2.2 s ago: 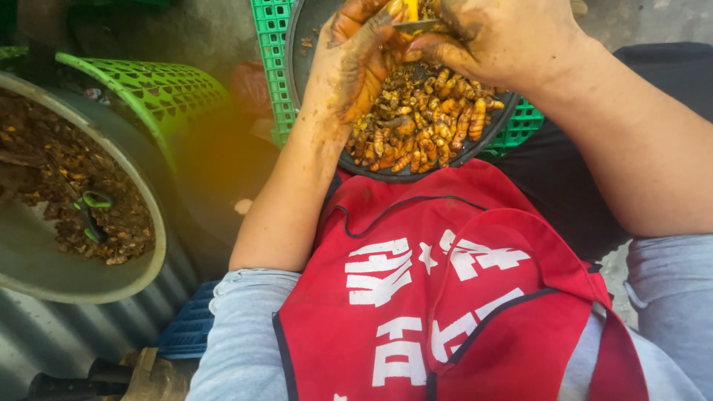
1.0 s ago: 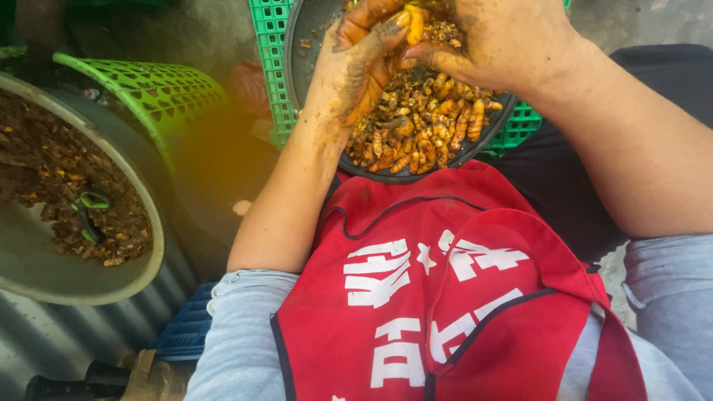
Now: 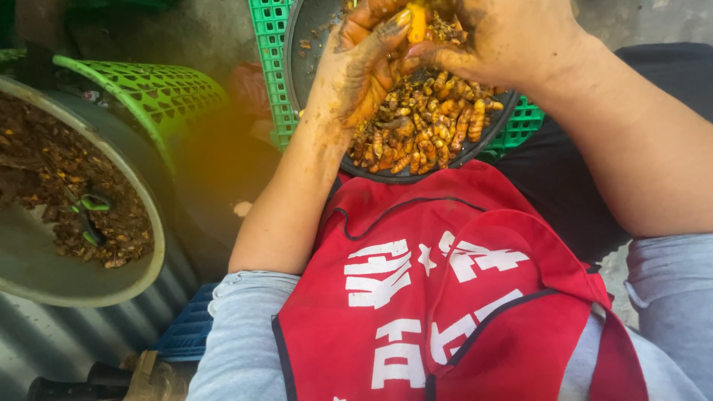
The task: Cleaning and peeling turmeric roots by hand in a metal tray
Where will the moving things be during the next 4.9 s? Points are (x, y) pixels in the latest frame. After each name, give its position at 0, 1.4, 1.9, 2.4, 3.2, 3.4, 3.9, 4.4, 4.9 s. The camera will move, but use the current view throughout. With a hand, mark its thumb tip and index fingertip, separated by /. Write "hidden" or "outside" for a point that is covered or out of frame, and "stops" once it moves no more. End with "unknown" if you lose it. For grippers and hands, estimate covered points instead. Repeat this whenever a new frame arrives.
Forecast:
small paring knife: hidden (485, 47) (495, 24) (472, 23) (528, 18) (544, 16) (471, 82) (452, 116) (428, 126)
right hand: (416, 55)/(441, 11) (486, 76)/(522, 48) (495, 69)/(534, 43) (482, 62)/(507, 43) (524, 75)/(542, 45) (536, 65)/(558, 28) (490, 108)/(483, 92) (444, 135)/(444, 102) (447, 152)/(429, 96)

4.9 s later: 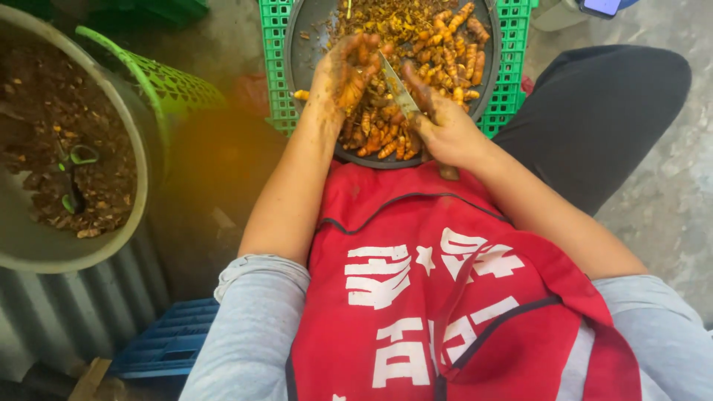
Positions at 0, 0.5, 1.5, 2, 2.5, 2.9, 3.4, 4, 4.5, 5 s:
small paring knife: (401, 92) (382, 66) (397, 32) (389, 31) (381, 30) (385, 27) (391, 23) (398, 18) (419, 16) (411, 39)
knobby orange turmeric root: hidden hidden (364, 21) (359, 35) (366, 33) (371, 30) (378, 39) (389, 12) (403, 23) (407, 25)
left hand: (363, 36)/(364, 40) (352, 12)/(385, 27) outside outside/(370, 22) outside outside (354, 3)/(391, 3) (389, 20)/outside (401, 15)/(409, 9) (408, 20)/(414, 18)
right hand: (419, 117)/(401, 65) (406, 109)/(385, 60) (412, 62)/(389, 17) (396, 97)/(372, 52) (411, 92)/(385, 37) (413, 85)/(393, 30) (399, 92)/(387, 58) (419, 61)/(400, 14) (419, 48)/(423, 29) (416, 53)/(439, 51)

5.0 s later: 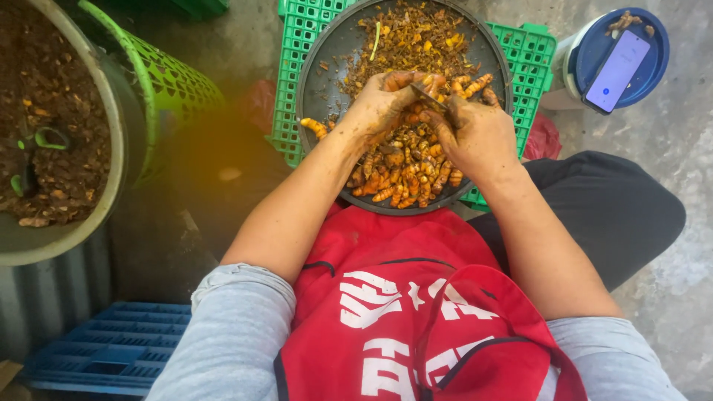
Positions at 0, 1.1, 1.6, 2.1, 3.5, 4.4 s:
small paring knife: (430, 100) (441, 104) (439, 92) (438, 111) (448, 97) (443, 101)
knobby orange turmeric root: (430, 88) (436, 95) (431, 101) (434, 97) (434, 100) (433, 106)
left hand: (433, 84)/(437, 83) (432, 93)/(448, 86) (429, 95)/(428, 92) (428, 91)/(427, 90) (431, 91)/(429, 97) (431, 98)/(427, 97)
right hand: (432, 115)/(455, 118) (429, 117)/(442, 102) (429, 120)/(450, 105) (425, 123)/(449, 123) (430, 122)/(463, 114) (424, 126)/(452, 117)

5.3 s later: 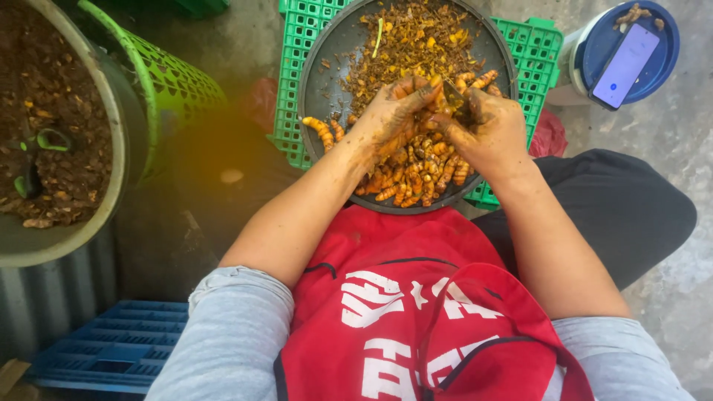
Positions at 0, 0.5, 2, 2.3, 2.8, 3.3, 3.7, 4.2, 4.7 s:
left hand: (439, 83)/(434, 90) (439, 100)/(453, 75) (442, 97)/(443, 95) (441, 98)/(442, 91) (444, 94)/(441, 90) (445, 96)/(442, 92) (441, 92)/(439, 88) (446, 90)/(444, 88) (444, 95)/(442, 91)
right hand: (432, 116)/(462, 115) (435, 111)/(464, 114) (439, 118)/(458, 83) (426, 122)/(458, 102) (425, 124)/(463, 113) (422, 125)/(462, 115) (419, 120)/(454, 95) (417, 114)/(455, 98) (423, 124)/(459, 98)

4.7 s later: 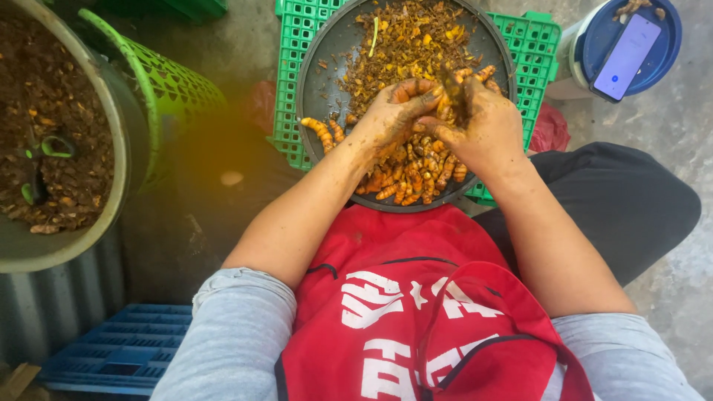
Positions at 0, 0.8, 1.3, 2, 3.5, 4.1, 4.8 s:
small paring knife: (452, 87) (456, 80) (450, 89) (447, 88) (442, 94) (442, 97) (430, 98)
knobby orange turmeric root: (442, 102) (445, 101) (447, 106) (443, 107) (432, 105) (432, 108) (427, 92)
right hand: (420, 125)/(455, 97) (425, 117)/(456, 77) (431, 113)/(458, 102) (424, 112)/(453, 103) (427, 116)/(455, 108) (425, 117)/(455, 114) (424, 111)/(451, 111)

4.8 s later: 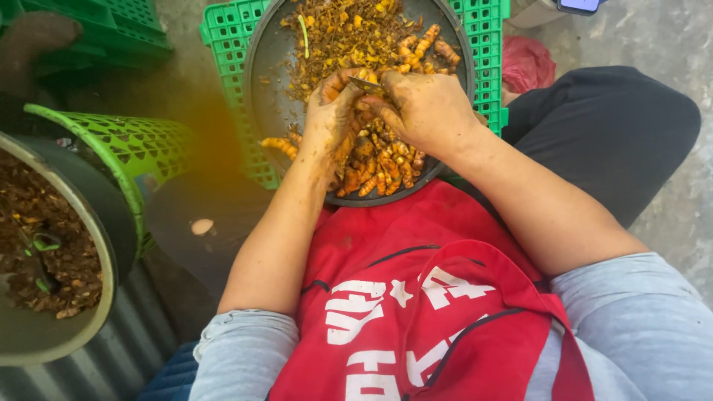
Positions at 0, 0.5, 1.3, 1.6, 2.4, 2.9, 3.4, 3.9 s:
knobby orange turmeric root: (367, 80) (371, 90) (378, 90) (373, 98) stops
left hand: (365, 81)/(366, 78) (365, 83)/(357, 78) (370, 83)/(362, 74) (373, 83)/(370, 79) (372, 91)/(378, 70) (371, 92)/(381, 72) stops

